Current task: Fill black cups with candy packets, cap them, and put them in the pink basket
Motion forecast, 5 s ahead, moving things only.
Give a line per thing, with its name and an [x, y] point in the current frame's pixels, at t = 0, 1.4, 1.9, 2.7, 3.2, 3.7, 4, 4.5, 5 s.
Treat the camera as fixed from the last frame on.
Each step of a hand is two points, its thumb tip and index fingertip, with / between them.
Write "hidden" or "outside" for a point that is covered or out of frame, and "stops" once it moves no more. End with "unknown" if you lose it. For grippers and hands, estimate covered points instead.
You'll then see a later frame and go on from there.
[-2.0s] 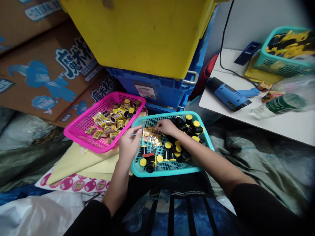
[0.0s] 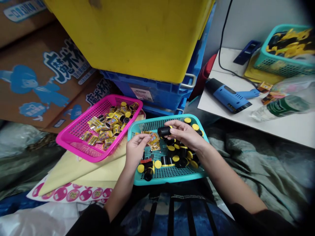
black cup with yellow cap: [164, 131] [156, 149] [147, 142] hidden hidden hidden hidden hidden hidden
yellow printed wrapper: [152, 137] [149, 150] [141, 144] hidden hidden hidden hidden hidden hidden
black cup with yellow cap: [141, 155] [141, 155] [141, 155] [141, 155] [141, 155] [141, 155] [141, 155] [142, 151] [155, 138]
yellow printed wrapper: hidden hidden hidden hidden [147, 138] [148, 136] [146, 134] [140, 138] [145, 141]
left hand: [149, 136]/[149, 136] [161, 154]/[156, 145] [152, 147]/[146, 138] [134, 136]/[135, 133] [141, 136]/[141, 135] [149, 139]/[146, 131] [145, 136]/[141, 132] [136, 138]/[137, 135] [142, 139]/[144, 136]
right hand: [169, 131]/[165, 126] [161, 143]/[152, 142] [150, 136]/[141, 135] [151, 139]/[153, 137] [150, 141]/[153, 141] [151, 135]/[151, 135] [147, 130]/[148, 138] [141, 155]/[141, 153] [158, 135]/[157, 133]

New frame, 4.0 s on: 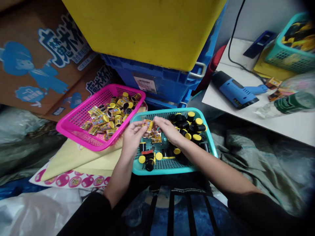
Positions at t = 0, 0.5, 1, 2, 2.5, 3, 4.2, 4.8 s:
black cup with yellow cap: [143, 147] [143, 142] [158, 129] [153, 135] [147, 133] [131, 131] hidden hidden
yellow printed wrapper: [149, 125] [142, 129] [148, 132] [149, 137] [144, 134] [130, 133] hidden hidden
left hand: [148, 127]/[144, 123] [139, 128]/[140, 127] [145, 129]/[146, 128] [160, 139]/[155, 132] [155, 133]/[151, 128] [141, 133]/[137, 124] [142, 132]/[140, 124] [145, 132]/[143, 125]
right hand: [151, 122]/[151, 129] [142, 146]/[143, 144] [162, 126]/[161, 124] [160, 129]/[150, 129] [154, 125]/[146, 129] [138, 127]/[133, 126] [144, 132]/[154, 134] [155, 125]/[150, 124]

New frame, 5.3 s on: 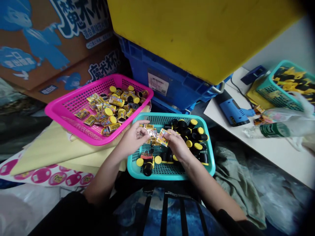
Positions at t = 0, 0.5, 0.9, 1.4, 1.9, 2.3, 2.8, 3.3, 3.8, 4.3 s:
black cup with yellow cap: hidden hidden hidden hidden [172, 126] [169, 133] [162, 135] [162, 139] [159, 138] [99, 121]
yellow printed wrapper: [162, 137] [156, 138] [156, 133] [151, 130] [155, 132] [159, 133] [155, 135] [158, 139] [153, 139] [92, 123]
left hand: [153, 137]/[151, 124] [156, 142]/[156, 123] [155, 131]/[154, 126] [150, 129]/[147, 128] [154, 130]/[153, 129] [158, 130]/[158, 128] [166, 140]/[163, 131] [168, 144]/[167, 135] [164, 143]/[161, 133] [135, 127]/[138, 117]
right hand: [163, 133]/[165, 138] [159, 136]/[159, 138] [160, 124]/[161, 132] [162, 133]/[160, 133] [178, 124]/[176, 121] [175, 131]/[172, 128] [170, 140]/[169, 132] [174, 133]/[163, 128] [180, 124]/[163, 130] [154, 135]/[155, 133]

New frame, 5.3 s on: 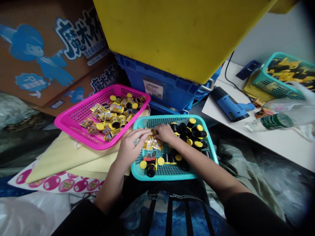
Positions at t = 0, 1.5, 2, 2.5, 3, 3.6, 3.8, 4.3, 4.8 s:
black cup with yellow cap: hidden [172, 135] [168, 138] [160, 142] [161, 141] [164, 140] [166, 141] [161, 140] hidden
yellow printed wrapper: [153, 133] [154, 136] [159, 138] [154, 144] [156, 141] [159, 140] [160, 142] [156, 141] hidden
left hand: [146, 135]/[150, 131] [154, 136]/[153, 133] [158, 138]/[158, 135] [162, 145]/[162, 137] [163, 140]/[161, 135] [167, 143]/[164, 136] [171, 147]/[167, 137] [168, 146]/[164, 136] [115, 121]/[108, 105]
right hand: [154, 137]/[156, 135] [175, 135]/[173, 132] [172, 135]/[170, 134] [164, 144]/[162, 136] [166, 135]/[164, 136] [170, 138]/[163, 133] [175, 134]/[161, 131] [175, 132]/[159, 133] [149, 154]/[151, 154]

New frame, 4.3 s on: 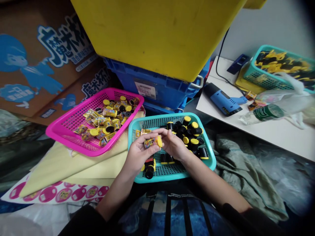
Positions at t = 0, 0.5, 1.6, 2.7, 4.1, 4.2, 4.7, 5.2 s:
black cup with yellow cap: hidden hidden hidden hidden [158, 131] [157, 133] [151, 137] [151, 139]
left hand: [161, 147]/[158, 137] [105, 126]/[97, 111] [135, 135]/[139, 130] [149, 134]/[145, 126] [142, 133]/[145, 131] [141, 133]/[144, 131] [154, 143]/[150, 135] [155, 143]/[152, 135]
right hand: [167, 132]/[152, 135] [146, 156]/[148, 156] [145, 141]/[147, 138] [149, 136]/[154, 140] [161, 135]/[158, 127] [161, 135]/[157, 128] [156, 143]/[155, 131] [155, 135]/[148, 135]

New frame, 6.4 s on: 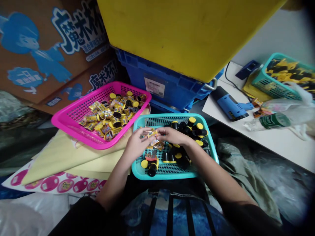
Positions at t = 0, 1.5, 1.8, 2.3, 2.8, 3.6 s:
black cup with yellow cap: [174, 125] [172, 124] [170, 126] [164, 133] [159, 139] hidden
left hand: [154, 137]/[152, 130] [151, 132]/[152, 129] [151, 133]/[154, 131] [155, 134]/[157, 130] [163, 143]/[160, 135] [145, 130]/[149, 124]
right hand: [156, 139]/[154, 138] [167, 125]/[169, 119] [173, 125]/[171, 120] [165, 137]/[164, 130] [165, 133]/[152, 133] [164, 134]/[165, 131]

